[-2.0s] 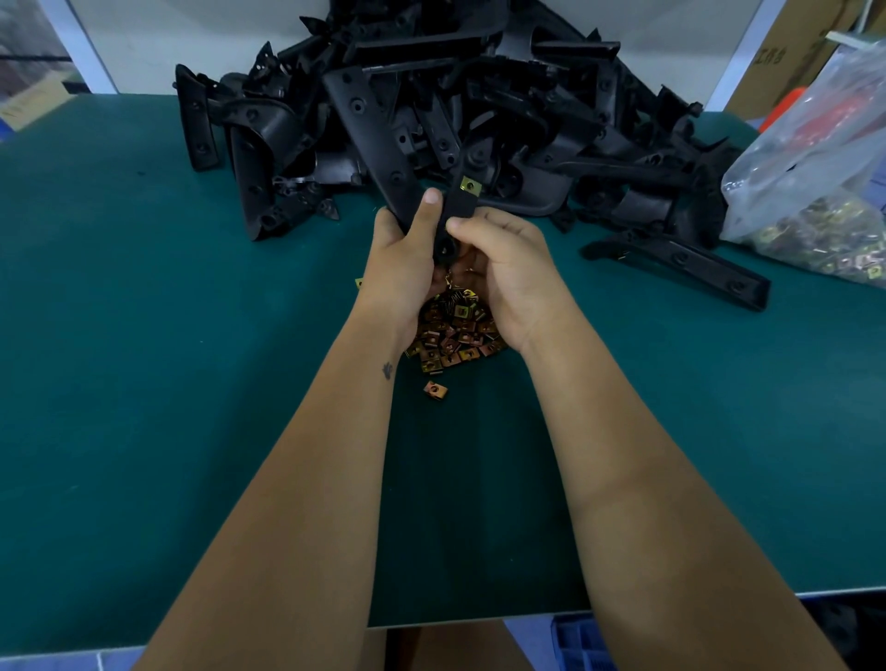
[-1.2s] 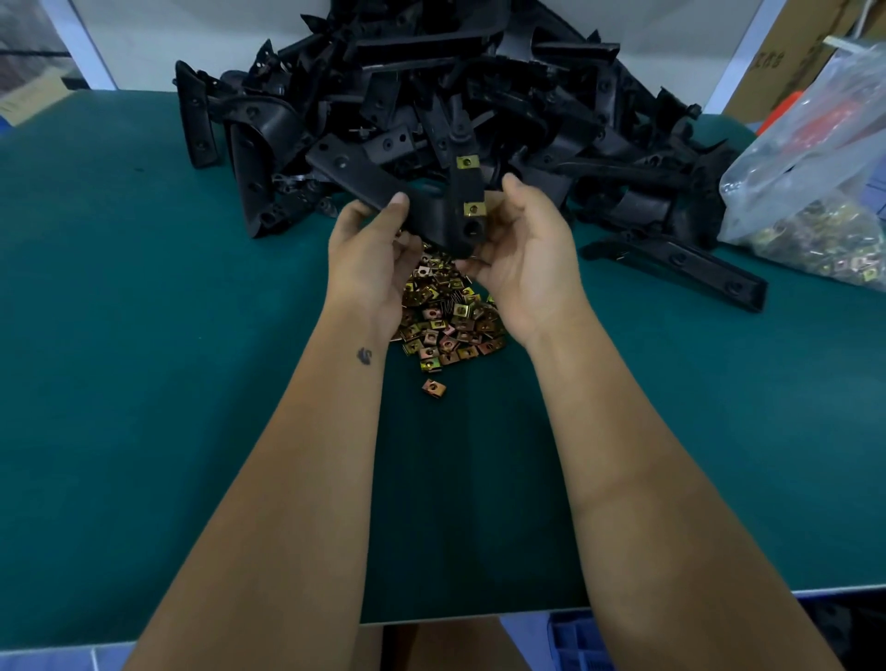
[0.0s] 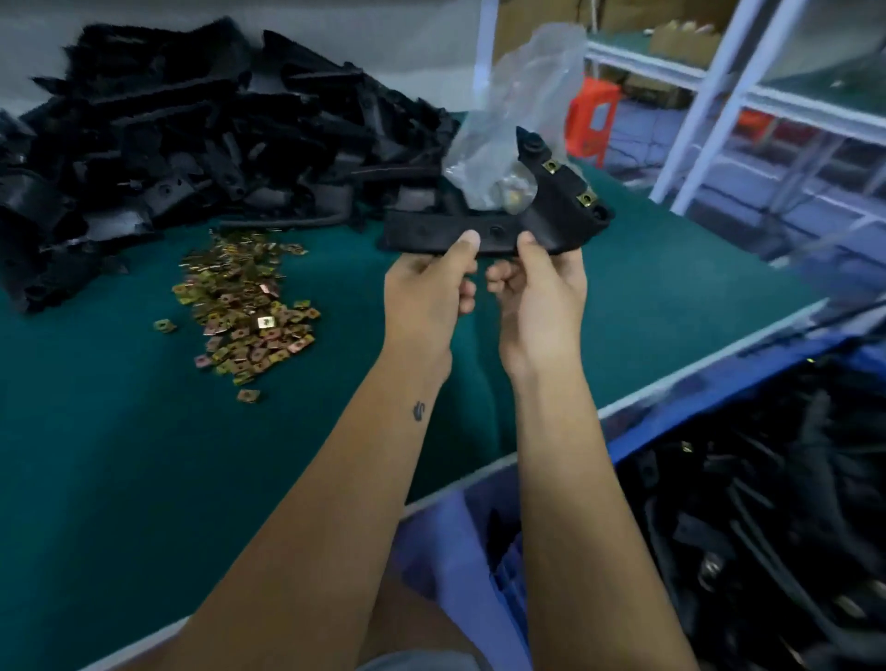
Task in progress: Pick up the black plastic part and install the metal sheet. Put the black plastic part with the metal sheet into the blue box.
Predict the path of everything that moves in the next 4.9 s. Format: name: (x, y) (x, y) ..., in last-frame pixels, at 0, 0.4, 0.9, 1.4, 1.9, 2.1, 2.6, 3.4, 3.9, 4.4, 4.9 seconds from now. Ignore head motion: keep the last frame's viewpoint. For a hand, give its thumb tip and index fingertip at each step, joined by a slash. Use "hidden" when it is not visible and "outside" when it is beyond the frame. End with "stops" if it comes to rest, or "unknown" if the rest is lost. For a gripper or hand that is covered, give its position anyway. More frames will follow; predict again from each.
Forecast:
black angled plastic part: (523, 228) (826, 386) hidden hidden hidden hidden hidden hidden hidden hidden hidden
black angled plastic part: (434, 231) (434, 231) (434, 231) (434, 231) (434, 231) (434, 231) (365, 192) (294, 204) (109, 245) (124, 276) (132, 262)
small brass metal clip: (587, 199) outside hidden hidden hidden hidden hidden hidden hidden hidden hidden
left hand: (470, 239)/(471, 264) (744, 379)/(764, 389) (722, 414)/(742, 425) (548, 254)/(576, 261) (191, 256)/(207, 257) (211, 258)/(231, 253) (181, 252)/(195, 247) (106, 213)/(173, 198) (100, 239)/(100, 234) (147, 261)/(121, 247) (179, 247)/(150, 243)
right hand: (519, 242)/(526, 231) (814, 397)/(826, 383) (860, 500)/(860, 494) (593, 224)/(603, 200) (303, 242)/(290, 237) (379, 231)/(383, 200) (359, 196)/(366, 182) (290, 211)/(290, 206) (263, 252)/(255, 248) (241, 281)/(231, 285) (266, 257)/(255, 238)

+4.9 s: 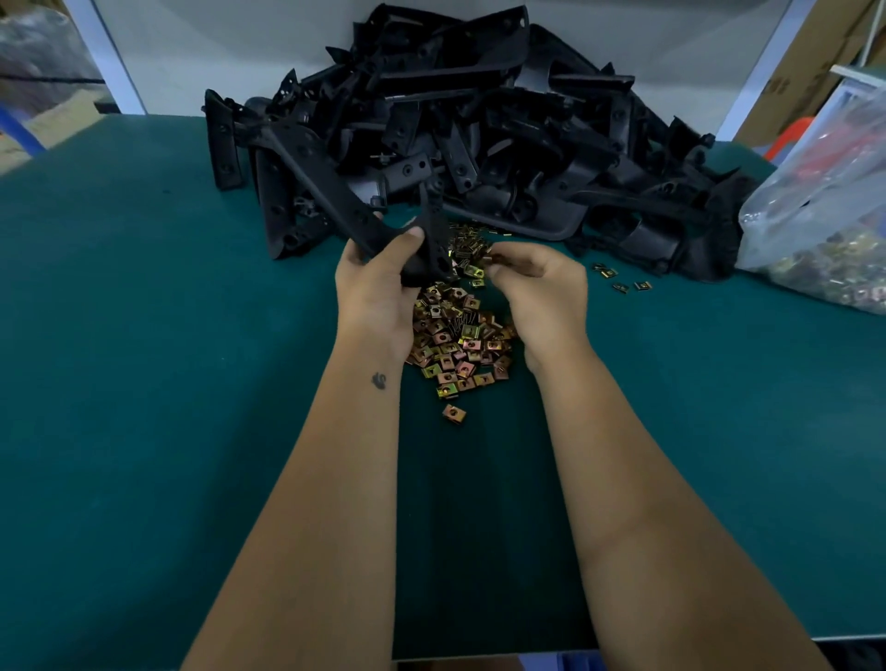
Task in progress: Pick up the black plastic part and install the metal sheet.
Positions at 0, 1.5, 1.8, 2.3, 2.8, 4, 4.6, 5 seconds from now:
black angled plastic part: (385, 242) (395, 254) (395, 247) (404, 243) (408, 245) stops
small copper-colored metal clip: hidden (508, 271) (491, 251) (497, 230) (487, 230) stops
left hand: (421, 235)/(397, 224) (427, 244)/(402, 233) (433, 239)/(407, 220) (442, 231)/(421, 218) (449, 227)/(427, 218) (458, 231)/(431, 213) stops
right hand: (492, 265)/(490, 242) (520, 284)/(505, 263) (494, 252)/(500, 236) (504, 236)/(498, 227) (490, 241)/(493, 230) (485, 241)/(487, 227) (493, 241)/(487, 238) (488, 234)/(477, 230)

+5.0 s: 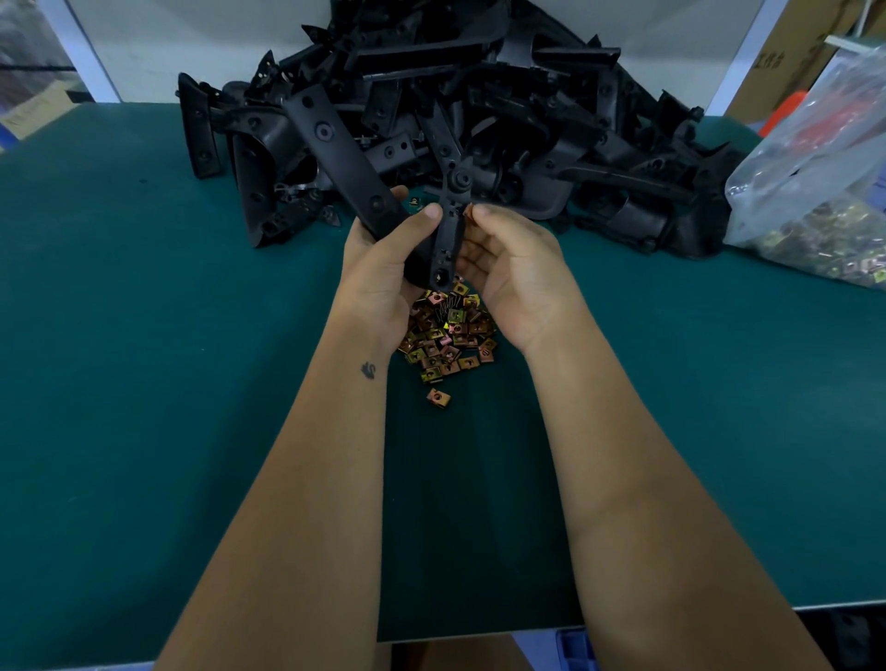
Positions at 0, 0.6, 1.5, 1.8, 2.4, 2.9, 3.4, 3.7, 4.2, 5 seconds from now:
black angled plastic part: (390, 226) (394, 225) (409, 229) (407, 227) (372, 227) (374, 231) (372, 231) (375, 231) stops
small copper-colored metal clip: (469, 210) (471, 212) (472, 220) (469, 213) (424, 196) (426, 198) (423, 198) (427, 200) (427, 200) (424, 179)
small copper-colored metal clip: hidden hidden hidden hidden hidden hidden (468, 246) (471, 231) (475, 220) (446, 222)
left hand: (437, 214)/(413, 196) (440, 214)/(416, 194) (461, 222)/(442, 212) (456, 217)/(443, 214) (406, 205)/(397, 207) (409, 209)/(398, 208) (406, 210)/(395, 210) (408, 214)/(400, 211) (407, 212)/(398, 210) (420, 222)/(394, 195)
right hand: (469, 214)/(457, 210) (470, 218)/(466, 211) (466, 224)/(450, 223) (462, 216)/(457, 220) (488, 274)/(468, 240) (462, 273)/(447, 256) (469, 255)/(464, 241) (477, 234)/(481, 217) (487, 226)/(475, 214) (449, 229)/(447, 217)

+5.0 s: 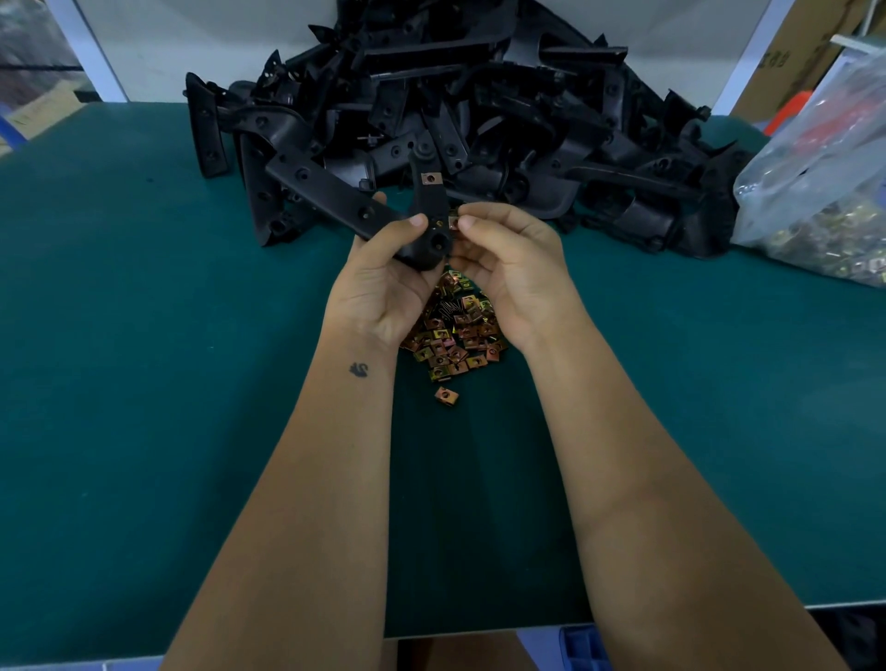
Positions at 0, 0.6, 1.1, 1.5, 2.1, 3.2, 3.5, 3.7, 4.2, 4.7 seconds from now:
black angled plastic part: (388, 226) (398, 223) (409, 227) (413, 229) (419, 231) (399, 218) (401, 220) (401, 223) (393, 219) (401, 225)
small copper-colored metal clip: (432, 178) (449, 182) (463, 191) (468, 190) (476, 199) (442, 166) (447, 171) (447, 176) (423, 169) (436, 174)
small copper-colored metal clip: (454, 221) (465, 226) (470, 236) (473, 237) (471, 242) (462, 212) (464, 218) (464, 223) (443, 215) (455, 218)
left hand: (428, 221)/(402, 194) (445, 223)/(415, 194) (448, 231)/(429, 202) (456, 233)/(436, 205) (458, 238)/(443, 205) (430, 230)/(414, 193) (434, 234)/(419, 195) (434, 238)/(421, 202) (419, 239)/(422, 211) (426, 241)/(423, 215)
right hand: (457, 228)/(456, 216) (465, 230)/(479, 220) (472, 238)/(512, 232) (477, 238)/(522, 236) (475, 241)/(521, 243) (444, 223)/(453, 221) (449, 216)/(458, 221) (448, 223)/(463, 234) (418, 223)/(451, 217) (437, 219)/(465, 220)

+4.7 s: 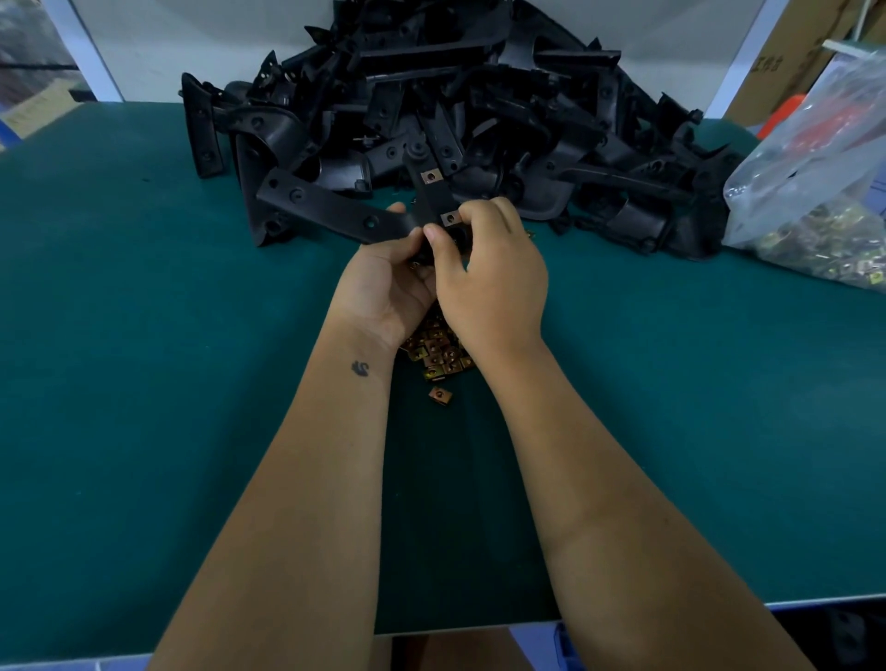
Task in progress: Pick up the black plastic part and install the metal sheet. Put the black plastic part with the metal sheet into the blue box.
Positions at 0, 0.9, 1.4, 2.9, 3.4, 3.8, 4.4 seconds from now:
black angled plastic part: (396, 226) (476, 218) (632, 235) hidden hidden hidden hidden
small copper-colored metal clip: (431, 176) (511, 151) (677, 159) hidden hidden hidden hidden
small copper-colored metal clip: (450, 219) (544, 184) (727, 185) hidden hidden hidden hidden
left hand: (421, 241)/(418, 216) (442, 200)/(444, 204) (616, 223)/(608, 227) outside (446, 216)/(474, 214) (392, 235)/(412, 229) (416, 243)/(440, 245)
right hand: (432, 220)/(459, 221) (491, 210)/(500, 203) (641, 226)/(637, 217) outside (523, 216)/(512, 201) (525, 227)/(515, 209) (593, 224)/(639, 194)

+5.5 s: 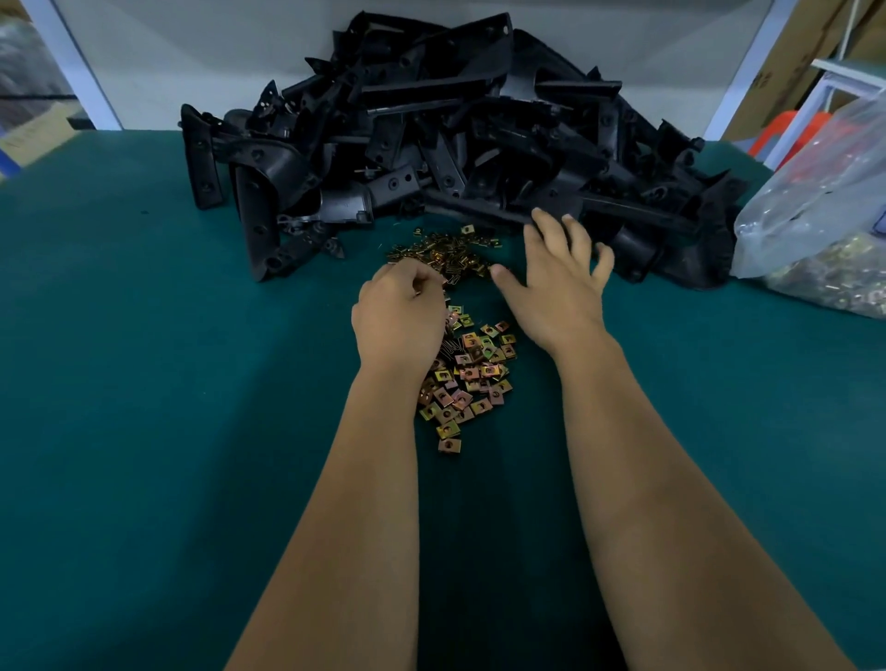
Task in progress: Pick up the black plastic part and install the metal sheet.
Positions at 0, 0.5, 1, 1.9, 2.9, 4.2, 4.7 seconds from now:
black angled plastic part: (530, 216) (546, 227) (395, 249) (380, 266) (390, 264) (418, 266) (419, 266)
left hand: (420, 280)/(447, 280) (453, 251)/(474, 243) (389, 246)/(390, 218) (412, 239)/(384, 238) (423, 236)/(395, 236) (459, 243)/(423, 235) (461, 247)/(425, 236)
right hand: (500, 261)/(529, 226) (546, 246)/(567, 189) (522, 248)/(532, 217) (437, 296)/(438, 307) (476, 268)/(482, 230) (484, 250)/(486, 241) (479, 249)/(492, 231)

